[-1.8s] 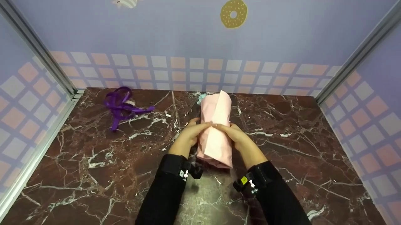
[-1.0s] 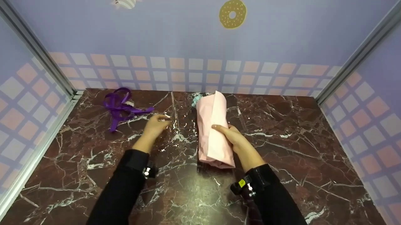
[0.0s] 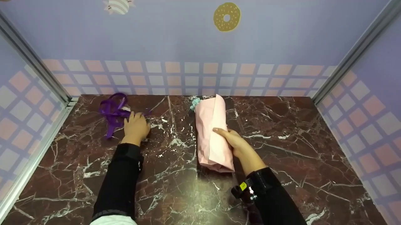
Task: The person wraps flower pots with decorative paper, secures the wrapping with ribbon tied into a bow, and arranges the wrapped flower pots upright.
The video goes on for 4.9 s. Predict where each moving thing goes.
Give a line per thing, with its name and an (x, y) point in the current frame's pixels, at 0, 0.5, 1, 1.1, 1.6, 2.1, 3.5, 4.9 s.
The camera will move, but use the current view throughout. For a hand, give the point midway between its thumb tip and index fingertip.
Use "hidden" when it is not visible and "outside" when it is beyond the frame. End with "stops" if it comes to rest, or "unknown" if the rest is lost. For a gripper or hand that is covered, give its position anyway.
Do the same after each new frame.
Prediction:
purple satin ribbon: (115, 113) (122, 115) (125, 120) (127, 120) (134, 120) (140, 121) (144, 121) (145, 122)
left hand: (145, 117) (171, 115) (187, 123) (190, 124) (198, 123) (203, 125) (203, 130) (202, 132)

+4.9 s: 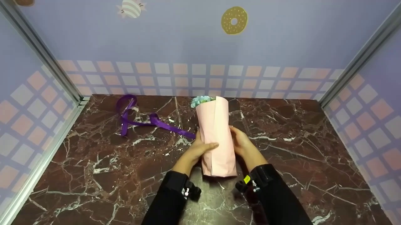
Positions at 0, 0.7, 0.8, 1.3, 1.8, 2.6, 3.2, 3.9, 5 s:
purple satin ribbon: (153, 121) (155, 133) (158, 131) (173, 126) (181, 131) (239, 138) (186, 138) (186, 138) (195, 138)
left hand: (208, 132) (208, 129) (208, 129) (208, 129) (209, 128) (211, 127) (211, 126) (214, 126) (165, 143)
right hand: (223, 125) (242, 123) (248, 122) (278, 116) (299, 113) (304, 118) (243, 120) (222, 125) (221, 124)

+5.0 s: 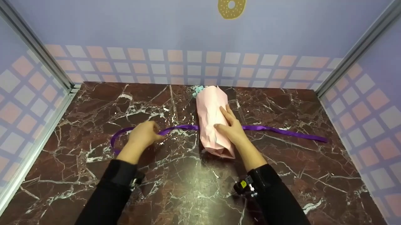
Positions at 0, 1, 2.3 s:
purple satin ribbon: (190, 128) (191, 127) (247, 130)
left hand: (160, 132) (148, 126) (237, 66)

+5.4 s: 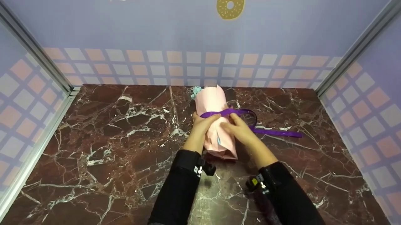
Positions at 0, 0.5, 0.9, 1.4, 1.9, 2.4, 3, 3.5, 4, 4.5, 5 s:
left hand: (204, 111) (204, 110) (203, 111) (204, 106) (222, 109) (224, 111) (221, 110) (219, 107) (217, 108) (220, 111) (215, 111)
right hand: (220, 112) (230, 124) (233, 128) (231, 122) (232, 108) (222, 100) (210, 86) (226, 104) (223, 109) (224, 108) (220, 107)

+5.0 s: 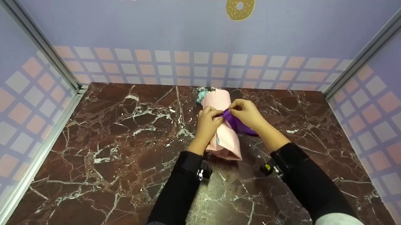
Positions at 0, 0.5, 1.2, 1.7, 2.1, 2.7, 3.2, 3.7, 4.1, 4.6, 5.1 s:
flower pot wrapped in pink paper: (222, 125) (225, 127) (230, 128) stops
left hand: (221, 112) (223, 115) (232, 120) (233, 112) (231, 110) (226, 111) (229, 111) (229, 112) (224, 110) stops
right hand: (227, 108) (227, 108) (228, 107) (233, 103) (233, 112) (233, 102) (228, 100) (228, 103) (227, 105) (228, 107) (229, 112)

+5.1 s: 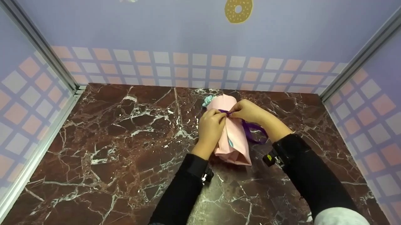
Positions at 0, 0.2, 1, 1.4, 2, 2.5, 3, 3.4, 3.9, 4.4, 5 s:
left hand: (223, 112) (224, 113) (220, 112) (218, 111) (216, 111) (214, 110) (214, 110) (212, 109) (210, 108) (208, 109) (198, 110)
right hand: (227, 114) (227, 113) (234, 110) (241, 117) (250, 125) (263, 124) (259, 114) (244, 122) (251, 114) (256, 110) (258, 107)

